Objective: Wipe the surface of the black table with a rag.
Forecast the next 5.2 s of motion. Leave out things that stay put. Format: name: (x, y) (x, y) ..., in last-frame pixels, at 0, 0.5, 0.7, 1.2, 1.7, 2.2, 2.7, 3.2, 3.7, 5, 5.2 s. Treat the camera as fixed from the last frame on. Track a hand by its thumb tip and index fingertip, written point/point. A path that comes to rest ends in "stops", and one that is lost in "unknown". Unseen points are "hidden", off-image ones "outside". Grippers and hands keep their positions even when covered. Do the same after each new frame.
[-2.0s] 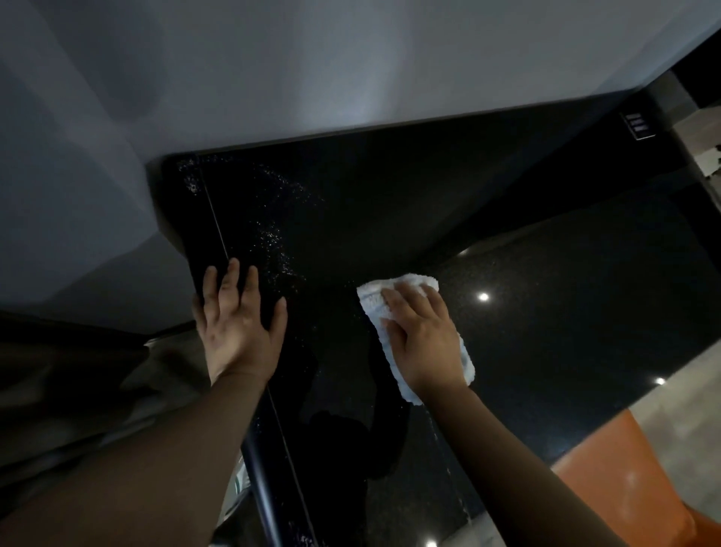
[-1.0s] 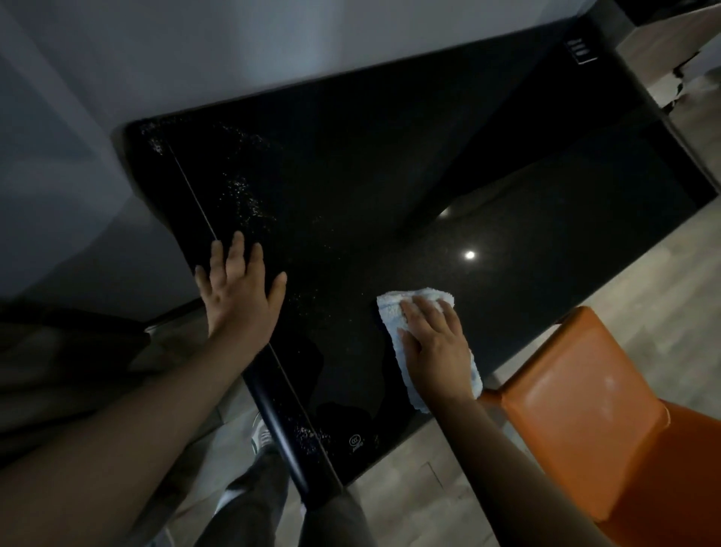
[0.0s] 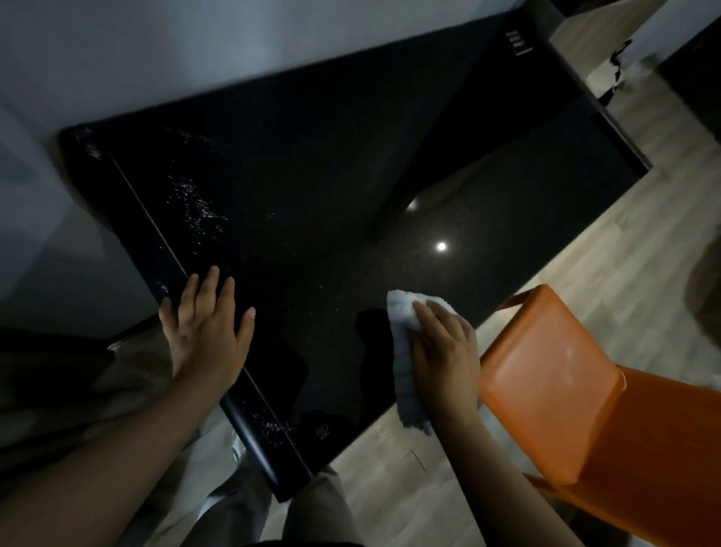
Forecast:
light blue striped rag: (426, 355) (303, 213) (260, 163) (212, 126) (229, 148) (257, 187) (290, 230) (324, 285) (366, 351) (323, 279) (264, 223)
left hand: (248, 310)/(224, 283) (183, 255)/(141, 232) (181, 256)/(142, 232) (176, 251)/(142, 232) (172, 250)/(141, 231) (178, 256)/(142, 233) (182, 247)/(142, 232) (194, 276)/(141, 252) (242, 332)/(199, 296) (178, 286)/(144, 260) (163, 259)/(120, 237)
right hand: (417, 330)/(417, 305) (285, 185)/(278, 159) (234, 135)/(227, 112) (172, 101)/(167, 82) (192, 133)/(184, 115) (226, 173)/(214, 154) (259, 221)/(249, 200) (295, 274)/(287, 250) (342, 339)/(333, 312) (304, 247)/(290, 221) (240, 190)/(222, 168)

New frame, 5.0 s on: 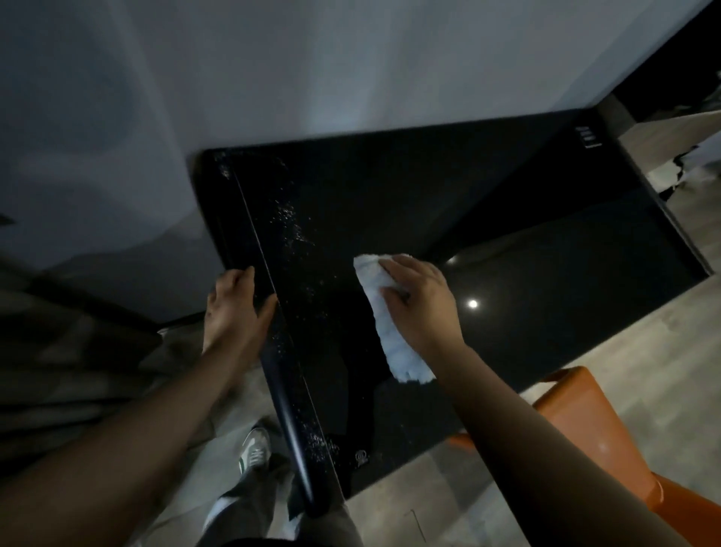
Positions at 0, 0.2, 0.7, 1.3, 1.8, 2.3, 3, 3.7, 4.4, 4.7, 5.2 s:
light blue striped rag: (399, 316) (357, 258) (302, 178) (287, 174) (306, 212) (325, 251) (351, 321) (378, 405) (410, 514) (422, 499) (355, 309)
left hand: (271, 295)/(248, 267) (263, 269)/(233, 244) (263, 264)/(242, 251) (262, 265)/(240, 250) (261, 264)/(240, 250) (263, 268)/(239, 249) (276, 292)/(244, 262) (290, 321)/(262, 284) (290, 322)/(262, 287) (290, 321)/(261, 287) (255, 283)/(228, 267)
right hand: (389, 285)/(380, 260) (345, 228)/(335, 207) (283, 147)/(279, 138) (261, 153)/(255, 144) (282, 198)/(277, 184) (304, 237)/(296, 219) (330, 307)/(324, 286) (358, 386)/(359, 361) (399, 492)/(406, 454) (419, 471)/(426, 435) (349, 282)/(346, 255)

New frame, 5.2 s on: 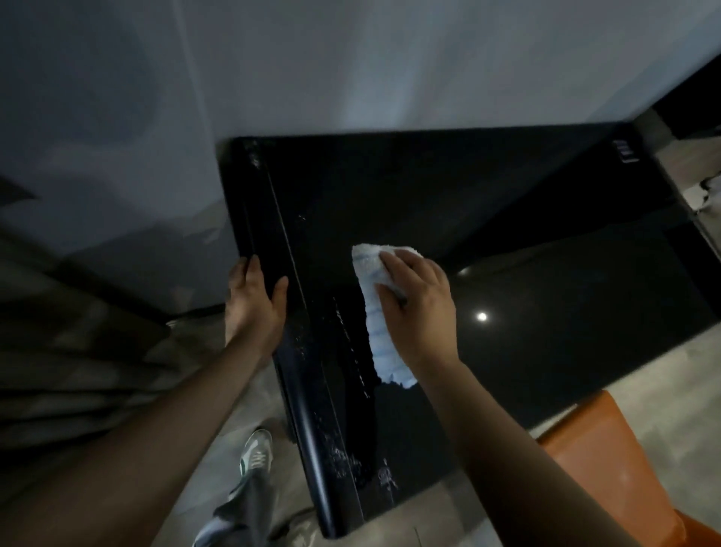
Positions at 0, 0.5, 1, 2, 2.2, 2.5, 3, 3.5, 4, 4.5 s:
light blue striped rag: (390, 314) (320, 182) (305, 168) (328, 239) (333, 258) (341, 293) (360, 359) (382, 441) outside outside
left hand: (281, 279)/(252, 260) (264, 240)/(254, 240) (265, 239)/(255, 237) (263, 240)/(256, 236) (259, 247)/(250, 242) (265, 282)/(252, 271) (283, 325)/(272, 306) (295, 380)/(287, 357) (311, 472)/(300, 442) (236, 500)/(231, 472)
right hand: (386, 284)/(384, 255) (303, 156)/(297, 141) (272, 141)/(269, 125) (293, 220)/(292, 203) (300, 240)/(298, 222) (304, 275)/(306, 255) (324, 346)/(325, 319) (344, 430)/(344, 397) outside/(376, 508) (361, 506)/(342, 459)

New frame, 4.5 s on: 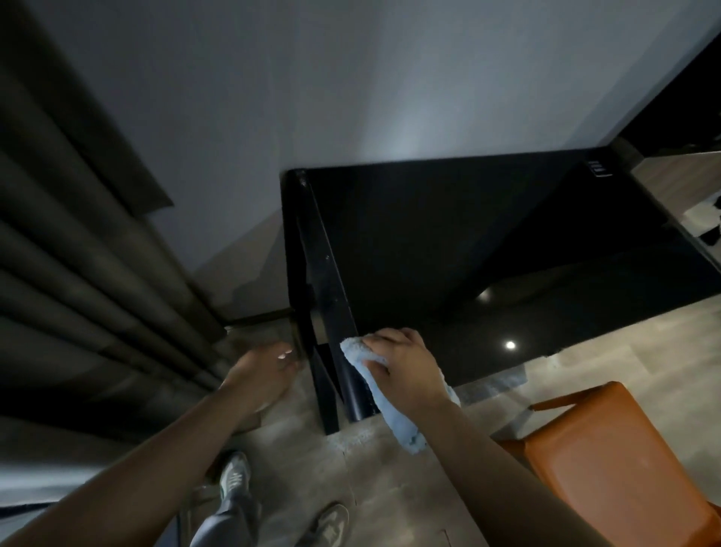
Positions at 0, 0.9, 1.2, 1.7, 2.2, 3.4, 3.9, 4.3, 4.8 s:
light blue striped rag: (398, 390) (325, 199) (317, 178) (315, 191) (318, 210) (336, 272) (345, 311) (357, 365) (372, 452)
left hand: (297, 360)/(292, 352) (236, 245)/(228, 236) (238, 234)/(233, 229) (230, 247)/(224, 240) (228, 249)/(222, 244) (211, 288)/(207, 283) (210, 313)/(206, 307) (217, 340)/(215, 332) (247, 403)/(246, 382)
right hand: (373, 357)/(361, 335) (309, 175)/(308, 167) (299, 156)/(299, 154) (293, 170)/(292, 169) (293, 196)/(294, 191) (305, 273)/(305, 267) (314, 309)/(315, 298) (326, 363)/(330, 349) (352, 434)/(353, 413)

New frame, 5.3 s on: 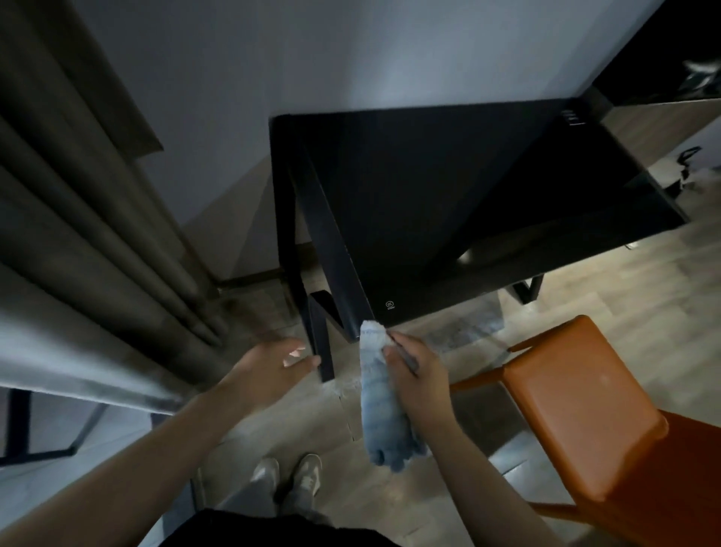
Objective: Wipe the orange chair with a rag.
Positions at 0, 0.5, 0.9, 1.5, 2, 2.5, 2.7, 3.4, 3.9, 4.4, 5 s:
light blue striped rag: (386, 398) (364, 418) (449, 458) outside outside outside outside outside outside outside (676, 435)
left hand: (315, 357)/(307, 345) (354, 369)/(355, 354) (478, 419)/(468, 398) outside/(714, 510) outside outside outside outside outside outside (691, 427)/(673, 416)
right hand: (388, 347)/(384, 336) (385, 355)/(387, 336) (499, 412)/(491, 384) outside outside outside outside outside outside outside outside

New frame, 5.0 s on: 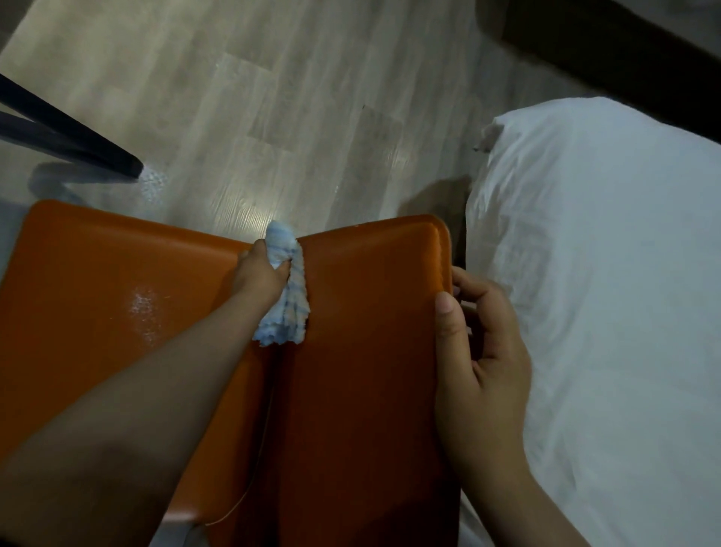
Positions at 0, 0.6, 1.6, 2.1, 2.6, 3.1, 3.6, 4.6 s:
light blue striped rag: (284, 285) (267, 349) (414, 337) (338, 342) (291, 333) (284, 345) (331, 414) (381, 429)
left hand: (287, 257)/(269, 253) (266, 302)/(253, 290) (457, 304)/(370, 231) (347, 304)/(313, 285) (283, 301)/(282, 300) (293, 315)/(273, 313) (348, 362)/(310, 335) (413, 394)/(337, 336)
right hand: (449, 296)/(438, 272) (449, 295)/(434, 272) (464, 460)/(449, 452) (467, 464)/(449, 454) (467, 466)/(452, 449) (466, 462)/(451, 449) (469, 470)/(445, 452) (489, 509)/(453, 501)

